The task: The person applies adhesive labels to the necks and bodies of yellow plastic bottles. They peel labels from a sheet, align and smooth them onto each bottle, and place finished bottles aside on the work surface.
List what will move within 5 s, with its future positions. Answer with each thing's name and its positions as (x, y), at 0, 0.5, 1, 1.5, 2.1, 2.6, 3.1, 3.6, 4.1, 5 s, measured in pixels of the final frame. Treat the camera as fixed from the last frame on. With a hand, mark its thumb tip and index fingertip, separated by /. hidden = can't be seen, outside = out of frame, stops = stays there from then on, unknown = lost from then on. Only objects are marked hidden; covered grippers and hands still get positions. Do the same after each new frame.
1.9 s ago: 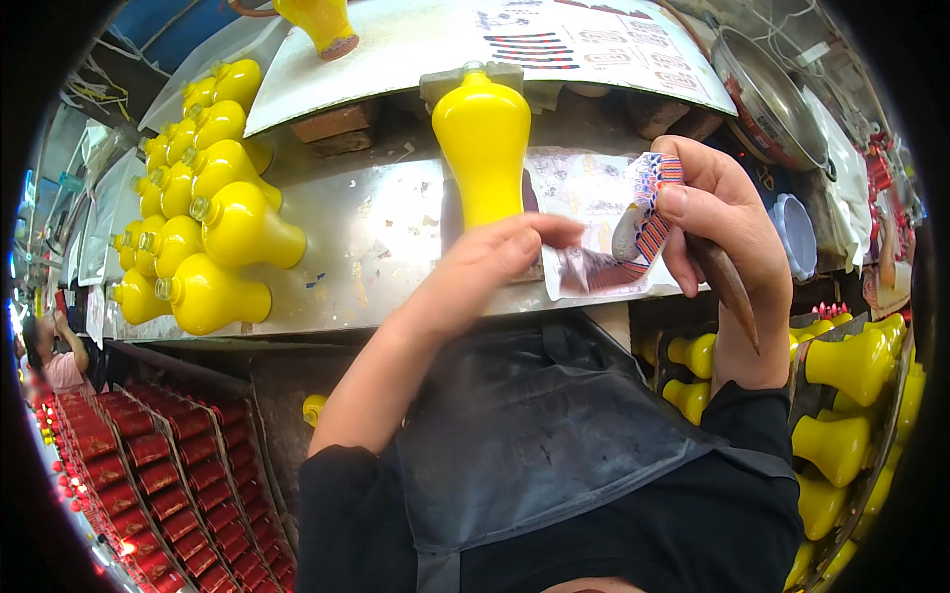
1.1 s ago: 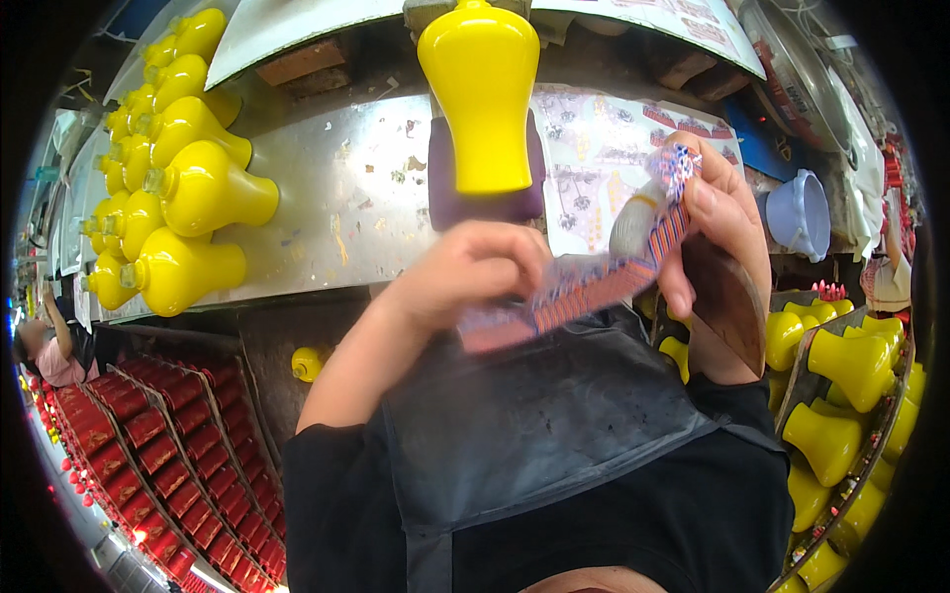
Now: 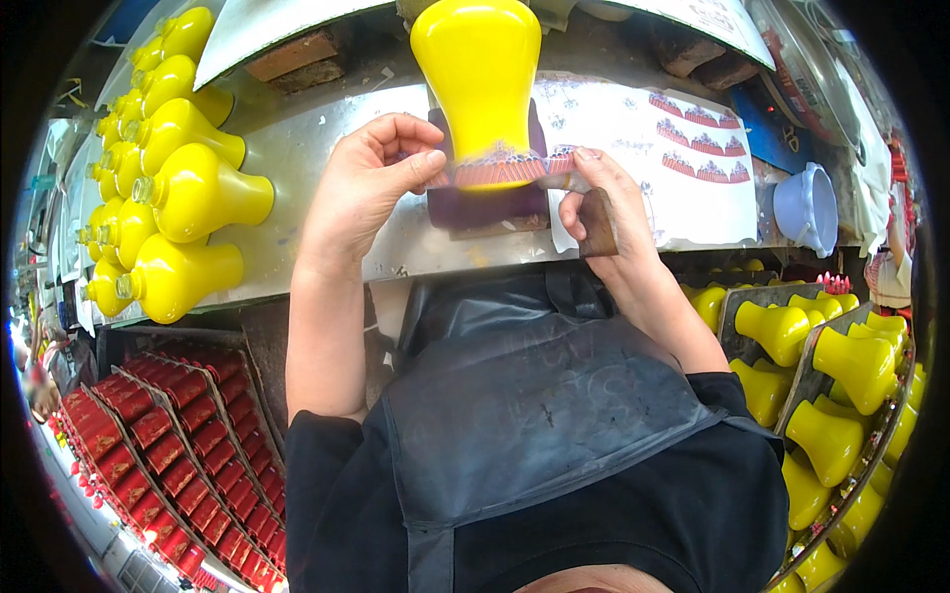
red and blue patterned label strip: (499, 168) (497, 167) (502, 167) (498, 167) (491, 169) (507, 164) (789, 144) (802, 190) (800, 198) (664, 152)
brown flat scraper: (597, 224) (591, 248) (535, 266) (537, 263) (576, 241) (619, 273) (823, 229) (818, 226) (810, 229) (789, 231)
left hand: (441, 156)/(439, 140) (447, 147)/(433, 122) (486, 154)/(443, 113) (466, 146)/(439, 110) (432, 160)/(439, 122) (395, 127)/(417, 108) (398, 127)/(415, 113) (403, 133)/(417, 120) (404, 147)/(414, 133) (572, 153)/(596, 152)
right hand: (584, 146)/(562, 153) (593, 170)/(585, 144) (543, 197)/(528, 162) (545, 191)/(535, 154) (536, 174)/(548, 175) (551, 193)/(547, 187) (818, 172)/(816, 180) (827, 202)/(825, 209) (806, 207)/(808, 217) (727, 176)/(726, 172)

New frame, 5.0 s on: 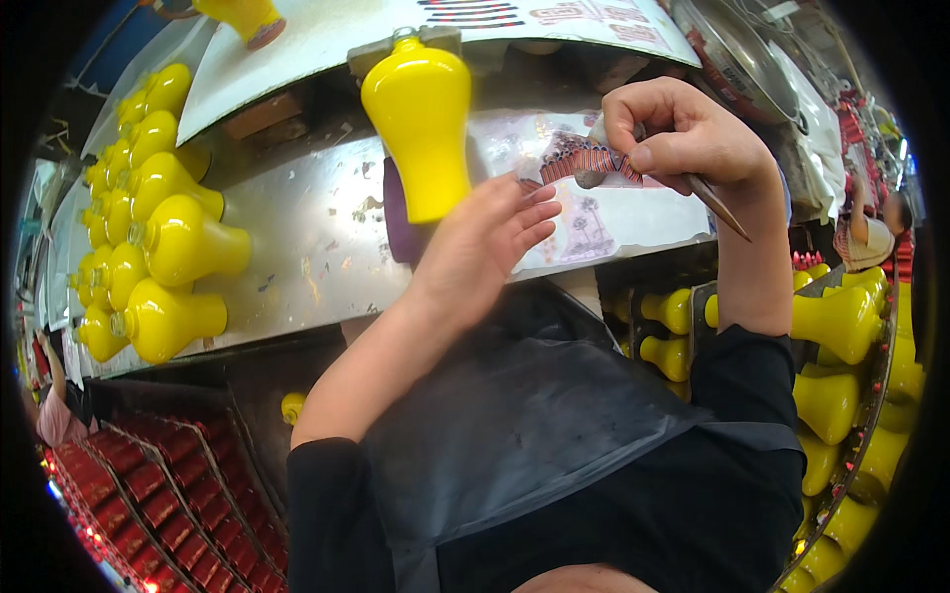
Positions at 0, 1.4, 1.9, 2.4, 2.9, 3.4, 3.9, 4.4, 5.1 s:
red and blue patterned label strip: (582, 160) (441, 208) (450, 210) stops
brown flat scraper: (710, 200) (553, 220) (537, 232) (512, 239) (498, 278) (494, 282) (496, 284) hidden hidden
left hand: (506, 178)/(531, 175) (367, 219)/(350, 209) (398, 188)/(369, 152) (413, 155)/(403, 127) (417, 192)/(385, 152) (430, 197)/(392, 153) (426, 195)/(393, 153) (426, 198)/(392, 157) (426, 204)/(399, 164)
right hand: (638, 166)/(641, 164) (498, 195)/(500, 195) (521, 160)/(507, 150) (500, 177)/(468, 131) (500, 219)/(475, 186) (492, 230)/(466, 195) (496, 223)/(471, 195) stops

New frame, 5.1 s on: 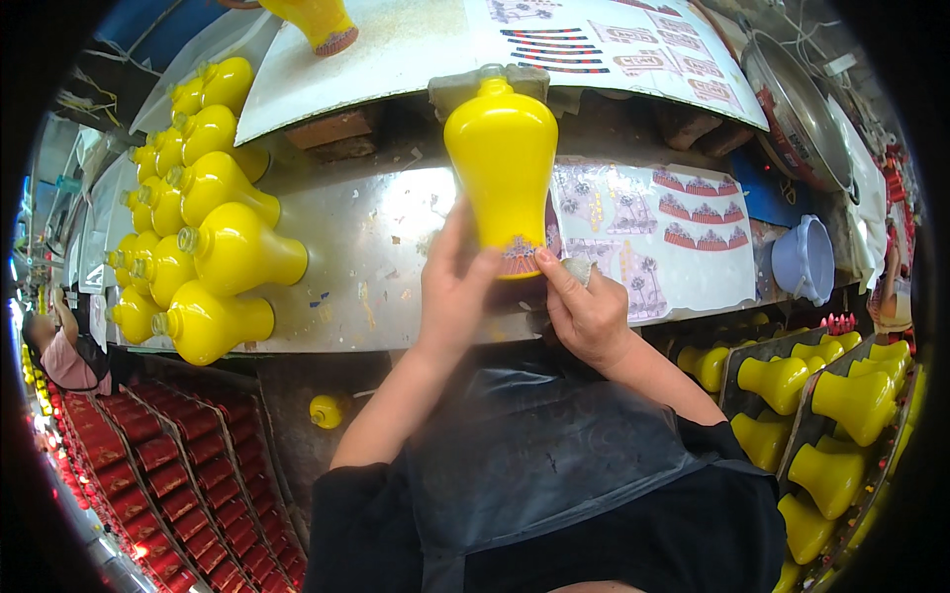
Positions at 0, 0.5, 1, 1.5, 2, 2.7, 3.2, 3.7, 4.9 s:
red and blue patterned label strip: (518, 259) (519, 254) (518, 254) (519, 254) (513, 256) (508, 257) (515, 252) (517, 246) (528, 239)
brown flat scraper: hidden hidden (550, 339) (550, 339) (560, 239) (549, 267) (534, 233) (567, 252) (542, 310)
left hand: (494, 250)/(469, 201) (491, 244)/(466, 194) (500, 246)/(466, 189) (503, 246)/(469, 189) (512, 262)/(462, 188) (515, 292)/(479, 232) (516, 304)/(488, 246) (516, 304)/(479, 245) (515, 289)/(479, 237)
right hand: (560, 281)/(543, 253) (564, 276)/(549, 243) (561, 276)/(543, 249) (559, 279)/(544, 248) (580, 236)/(573, 211) (565, 259)/(570, 230) (562, 233)/(558, 203) (572, 226)/(559, 205) (525, 249)/(552, 178)

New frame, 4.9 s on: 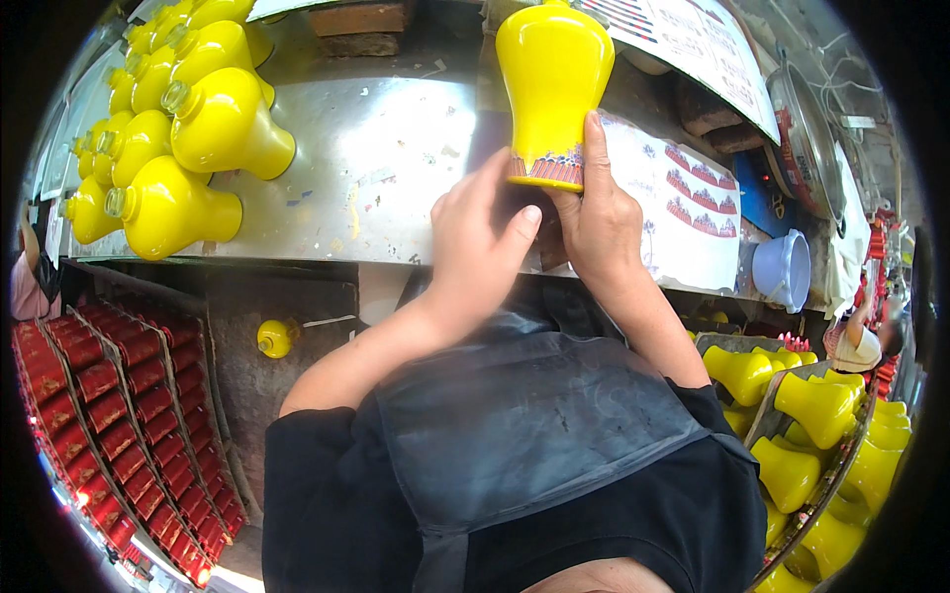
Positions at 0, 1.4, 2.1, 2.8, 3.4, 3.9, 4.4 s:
brown flat scraper: (552, 242) (567, 285) (562, 283) (578, 265) (573, 262) stops
left hand: (530, 214)/(501, 154) (530, 181)/(541, 103) (525, 184)/(512, 104) (539, 173)/(501, 102) (532, 171)/(549, 144) (541, 166)/(544, 149) (544, 169)/(540, 147)
right hand: (545, 178)/(591, 114) (580, 222)/(586, 163) (576, 224)/(574, 167) (582, 192)/(586, 150) (568, 184)/(573, 177) (573, 182)/(579, 178) (574, 177)/(578, 178)

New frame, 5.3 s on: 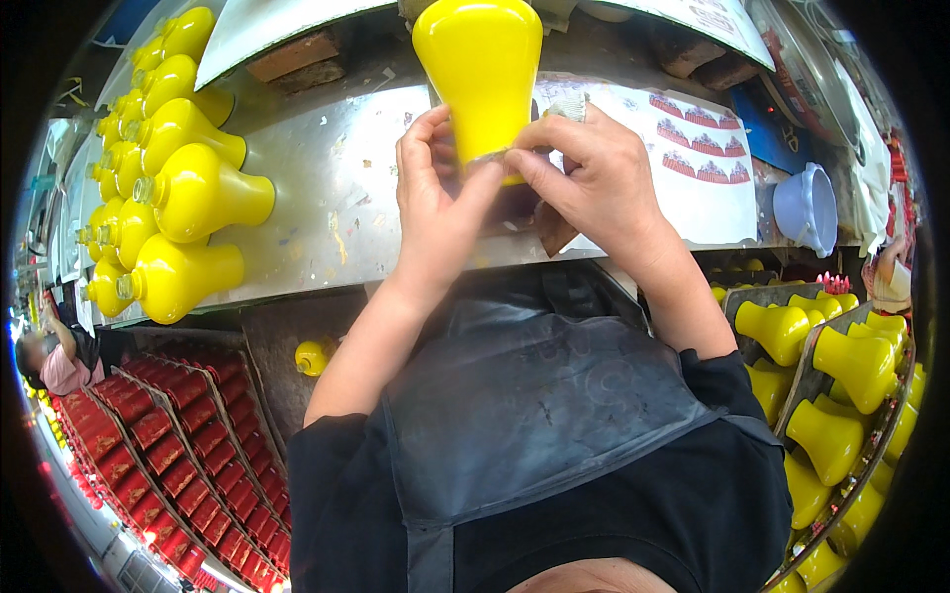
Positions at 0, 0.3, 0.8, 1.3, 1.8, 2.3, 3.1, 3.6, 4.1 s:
brown flat scraper: (555, 227) (552, 230) (553, 232) (559, 241) (558, 240) (562, 236) (565, 252) (557, 248) (544, 240)
left hand: (504, 164)/(448, 113) (514, 168)/(450, 113) (471, 154)/(451, 109) (491, 159)/(454, 112) (474, 165)/(448, 117) (474, 167)/(450, 116) (499, 179)/(452, 104) (470, 166)/(443, 107) (479, 162)/(446, 107)
right hand: (520, 160)/(530, 145) (525, 153)/(538, 143) (535, 143)/(536, 123) (515, 158)/(523, 126) (524, 154)/(522, 126) (523, 151)/(522, 128) (530, 160)/(530, 125) (519, 159)/(527, 115) (507, 150)/(518, 114)

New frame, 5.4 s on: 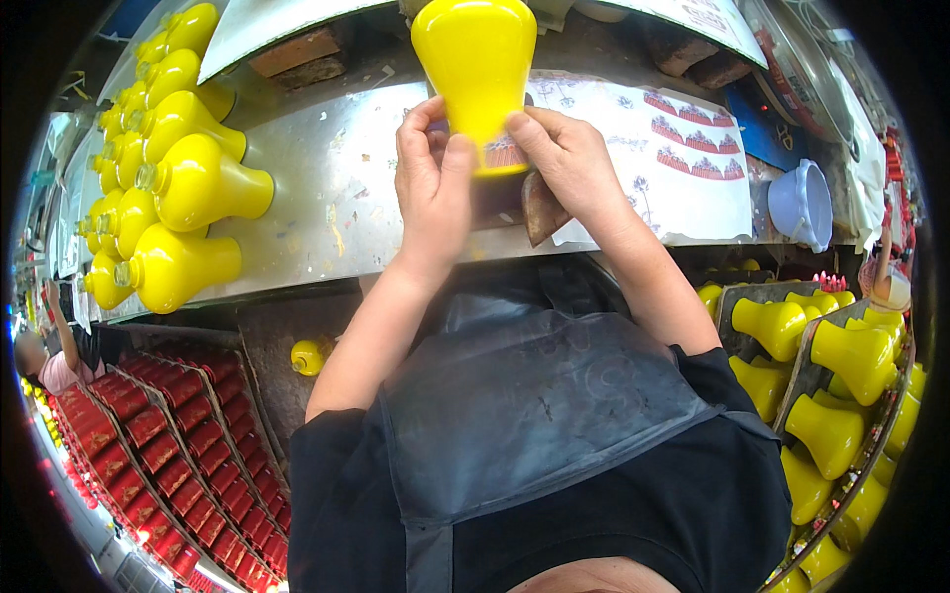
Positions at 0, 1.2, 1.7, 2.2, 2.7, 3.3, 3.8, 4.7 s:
brown flat scraper: (542, 212) (530, 265) hidden hidden hidden hidden hidden hidden
left hand: (466, 139)/(443, 102) (487, 153)/(440, 105) (484, 156)/(439, 105) (470, 152)/(445, 108) (470, 152)/(444, 103) (467, 150)/(448, 105) (474, 148)/(448, 104) (495, 164)/(441, 106)
right hand: (515, 122)/(512, 125) (536, 203)/(526, 144) (534, 209)/(531, 143) (532, 197)/(503, 144) stops

